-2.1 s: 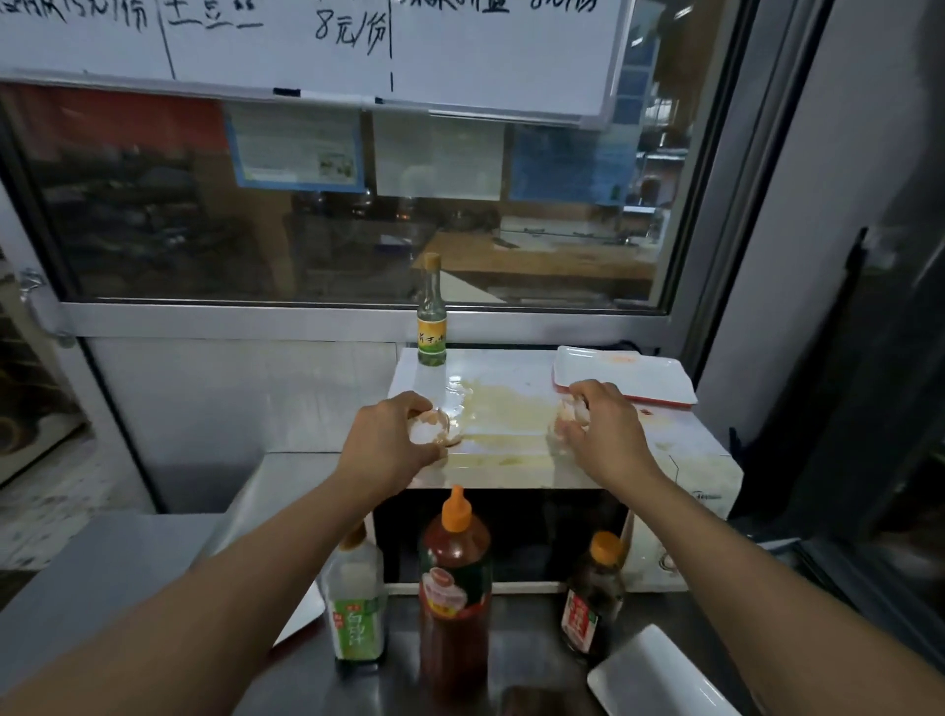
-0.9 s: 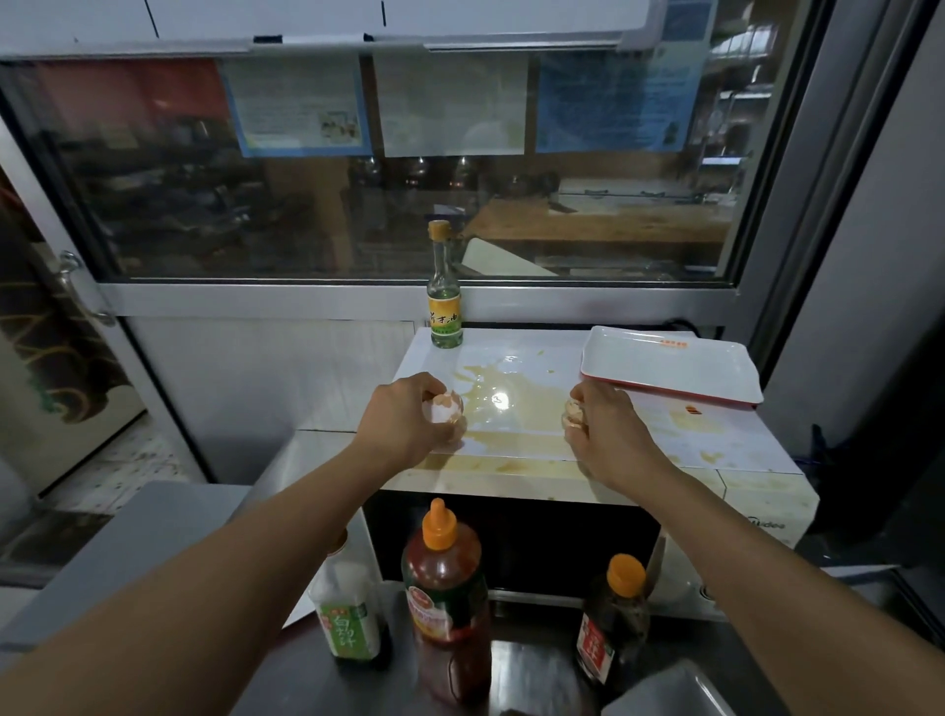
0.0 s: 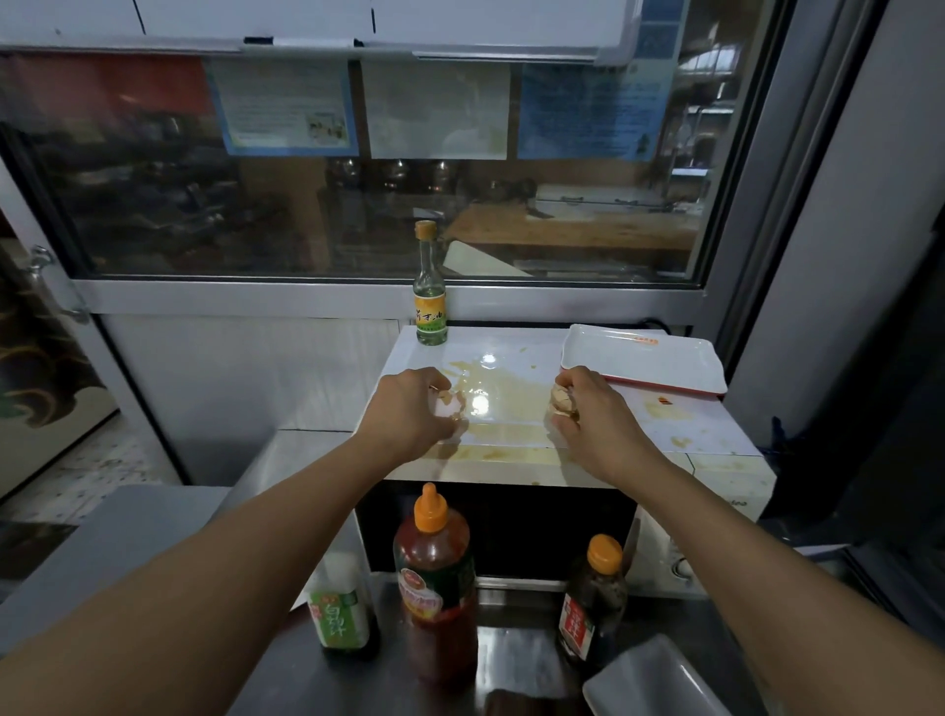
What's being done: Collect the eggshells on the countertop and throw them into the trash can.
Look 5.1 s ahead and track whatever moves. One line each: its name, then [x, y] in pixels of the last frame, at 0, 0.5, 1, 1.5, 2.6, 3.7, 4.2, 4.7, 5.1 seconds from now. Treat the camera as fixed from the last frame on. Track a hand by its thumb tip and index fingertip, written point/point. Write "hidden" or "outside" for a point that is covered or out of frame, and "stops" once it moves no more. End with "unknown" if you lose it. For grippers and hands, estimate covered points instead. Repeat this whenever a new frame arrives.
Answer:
broken eggshell with white inside: [447, 402] [456, 460] outside hidden hidden hidden hidden hidden hidden
crushed tan eggshell: [563, 399] [570, 500] outside hidden hidden hidden hidden hidden hidden
left hand: [463, 416]/[446, 380] [460, 486]/[466, 429] outside unknown
right hand: [558, 408]/[558, 381] [574, 502]/[585, 460] outside unknown

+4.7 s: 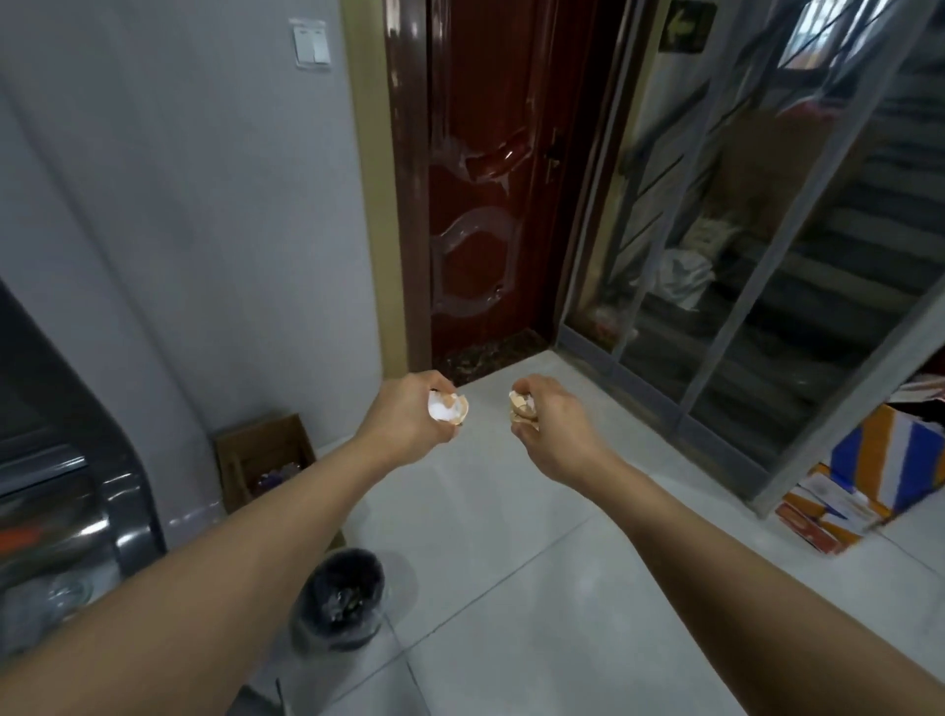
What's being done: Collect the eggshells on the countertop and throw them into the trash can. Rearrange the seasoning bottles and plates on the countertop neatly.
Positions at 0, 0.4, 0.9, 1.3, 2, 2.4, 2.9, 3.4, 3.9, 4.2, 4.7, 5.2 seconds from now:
broken eggshell with white inside: [447, 407] [396, 386] [386, 409] [362, 424] [310, 423] [330, 435] [338, 507] [341, 584] [346, 605] hidden hidden hidden
crushed tan eggshell: [523, 404] [456, 367] [425, 368] [386, 391] [327, 384] [331, 390] [334, 476] [341, 555] [348, 582] [365, 585] stops
left hand: [459, 425]/[454, 393] [408, 400]/[398, 379] [404, 418]/[381, 401] [377, 425]/[355, 417] [325, 418]/[298, 419] [341, 425]/[316, 436] [347, 498]/[323, 511] [348, 576]/[327, 591] [351, 602]/[329, 614] [354, 599]/[329, 607] [351, 562]/[323, 571] [324, 494]/[279, 505]
right hand: [513, 416]/[513, 384] [454, 377]/[446, 356] [425, 378]/[407, 365] [387, 403]/[366, 392] [330, 395]/[311, 390] [335, 401]/[317, 401] [341, 484]/[326, 486] [345, 560]/[328, 565] [353, 588]/[331, 592] [356, 579]/[331, 583] [357, 534]/[329, 540] [336, 454]/[303, 462]

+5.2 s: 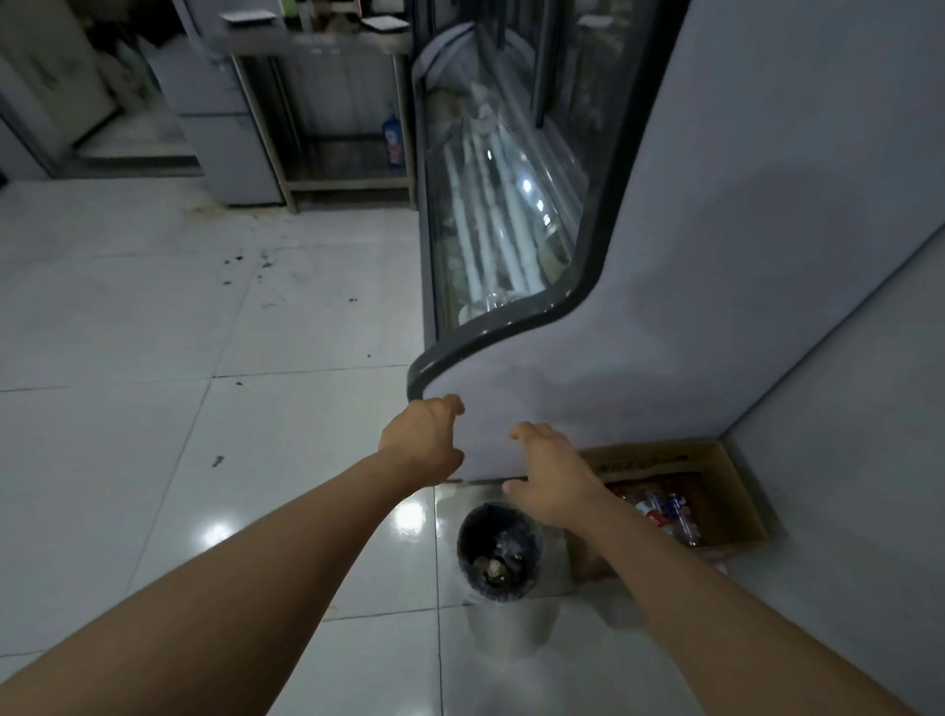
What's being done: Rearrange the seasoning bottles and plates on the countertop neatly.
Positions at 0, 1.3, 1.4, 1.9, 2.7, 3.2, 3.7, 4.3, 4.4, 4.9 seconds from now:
left hand: [456, 449]/[458, 401] outside outside outside outside outside outside outside outside outside
right hand: [508, 475]/[509, 432] [49, 199]/[58, 78] outside outside outside outside outside outside outside outside

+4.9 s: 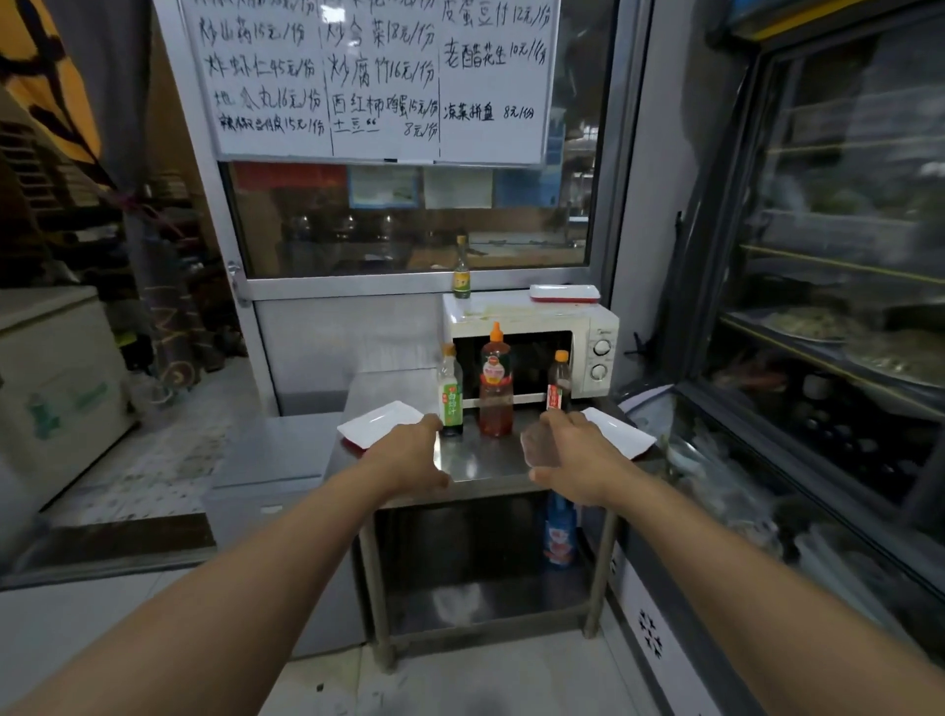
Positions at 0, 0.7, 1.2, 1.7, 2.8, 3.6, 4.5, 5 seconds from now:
clear sauce bottle with green label: [450, 394] [450, 394] [450, 394] [451, 392] [428, 389] [381, 357] [353, 329] [373, 330]
red ketchup bottle with orange nozzle: [496, 384] [496, 384] [496, 384] [496, 384] [495, 377] [448, 338] [403, 315] [413, 321]
left hand: [450, 474]/[443, 424] [467, 393]/[455, 367] [457, 389]/[439, 364] [452, 392]/[439, 372] [433, 388]/[417, 372] [386, 350]/[363, 338] [356, 324]/[347, 313] [377, 328]/[368, 317]
right hand: [526, 467]/[539, 413] [509, 382]/[514, 356] [497, 382]/[505, 359] [492, 389]/[514, 364] [480, 380]/[508, 366] [432, 338]/[458, 322] [392, 316]/[419, 305] [404, 325]/[427, 314]

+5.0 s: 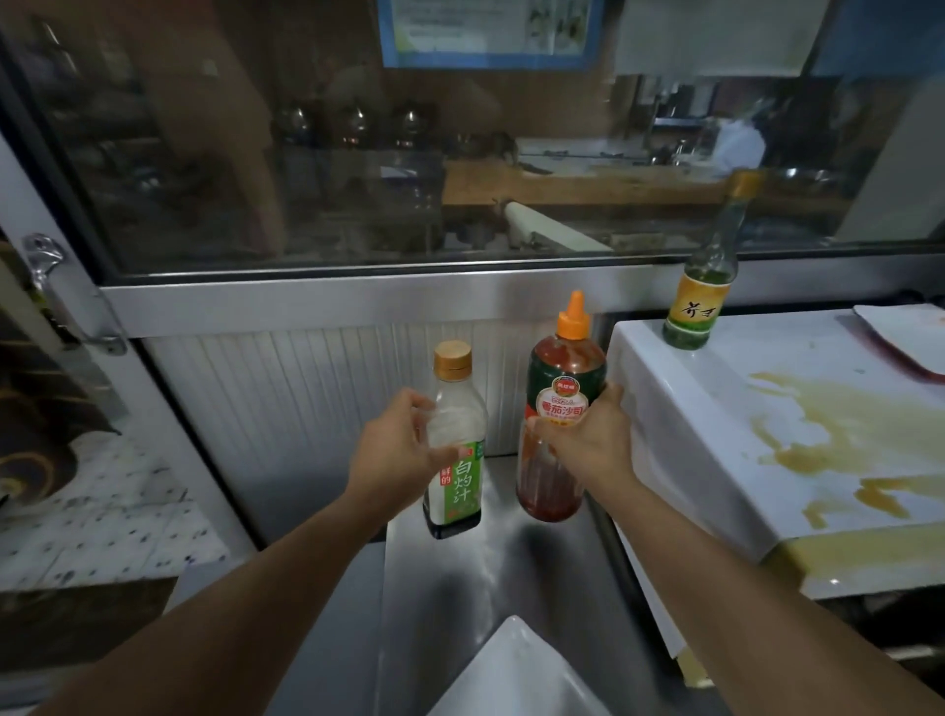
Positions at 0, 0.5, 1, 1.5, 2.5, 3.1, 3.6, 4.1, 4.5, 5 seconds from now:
clear sauce bottle with green label: [453, 446] [456, 425] [462, 431] [463, 421] [502, 418] [506, 418] stops
left hand: [468, 448]/[439, 408] [465, 433]/[447, 395] [474, 438]/[454, 398] [473, 430]/[458, 390] [509, 422]/[492, 390] [498, 457]/[483, 430] [492, 463]/[474, 433] [494, 519]/[490, 474] [557, 603]/[560, 544] outside/[776, 683]
right hand: [530, 418]/[587, 385] [530, 421]/[584, 386] [538, 469]/[588, 454] [528, 468]/[586, 466] [535, 501]/[565, 479] [535, 512]/[574, 480] [541, 523]/[580, 491] [534, 572]/[575, 525] [606, 675]/[668, 610] outside

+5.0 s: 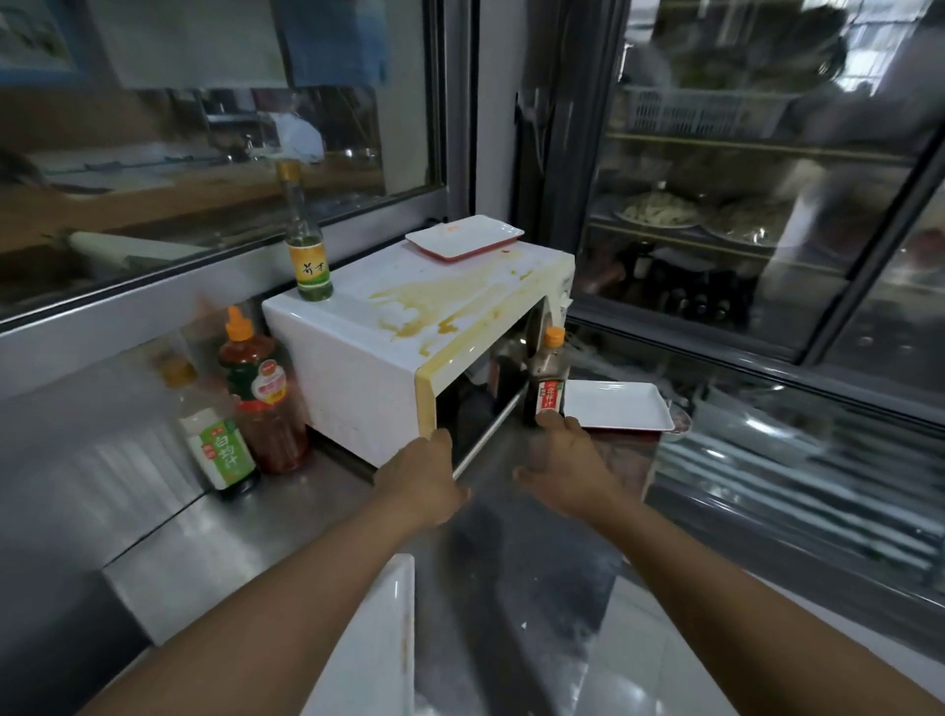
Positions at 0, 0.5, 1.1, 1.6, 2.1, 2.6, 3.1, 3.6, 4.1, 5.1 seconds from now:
dark sauce bottle with red label and orange cap: [548, 381] [548, 381] [546, 377] [554, 385] [557, 384] [500, 323] [412, 232] [387, 213] [374, 210] [166, 418]
slim green glass bottle with yellow label: [304, 244] [304, 244] [304, 244] [304, 244] [304, 244] [304, 244] [304, 244] [303, 245] [295, 244] [42, 464]
left hand: [474, 481]/[450, 443] [535, 423]/[509, 393] [530, 427]/[510, 403] [528, 433]/[504, 408] [481, 461]/[450, 424] [385, 390]/[349, 357] [336, 283]/[294, 261] [307, 216]/[275, 210] [291, 208]/[275, 210] [33, 425]/[5, 428]
right hand: [521, 463]/[542, 411] [568, 394]/[583, 367] [549, 388]/[551, 364] [554, 395]/[557, 369] [550, 392]/[561, 361] [489, 312]/[505, 283] [404, 225]/[415, 207] [381, 207]/[389, 194] [367, 204]/[374, 187] [152, 426]/[167, 392]

